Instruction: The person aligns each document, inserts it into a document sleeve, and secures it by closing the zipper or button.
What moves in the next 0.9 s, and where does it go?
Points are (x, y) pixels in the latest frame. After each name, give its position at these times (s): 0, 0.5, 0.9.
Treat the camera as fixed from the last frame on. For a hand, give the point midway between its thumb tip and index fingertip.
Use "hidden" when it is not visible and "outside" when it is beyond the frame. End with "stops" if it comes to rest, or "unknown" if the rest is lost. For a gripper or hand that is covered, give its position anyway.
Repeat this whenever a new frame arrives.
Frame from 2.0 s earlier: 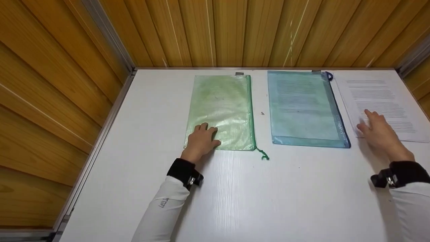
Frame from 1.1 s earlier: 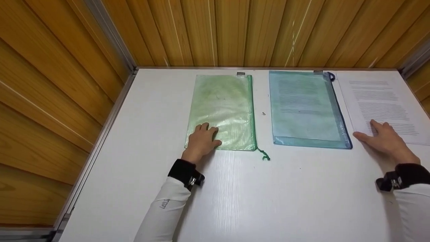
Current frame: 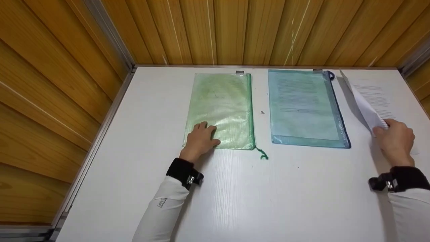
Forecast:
white printed document: (375, 106) (353, 99) hidden
left hand: (221, 137) (243, 131) unknown
right hand: (387, 127) (375, 117) unknown

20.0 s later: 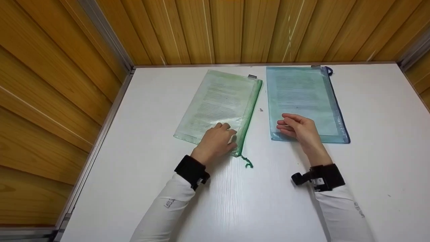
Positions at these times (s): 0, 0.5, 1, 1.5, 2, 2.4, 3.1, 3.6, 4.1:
left hand: (239, 142) (237, 151) (237, 152) (238, 141) (235, 128) (236, 127) (235, 131) (234, 135) unknown
right hand: (287, 119) (288, 119) (286, 119) (277, 121) (262, 128) (246, 134) (248, 133) (251, 131) unknown

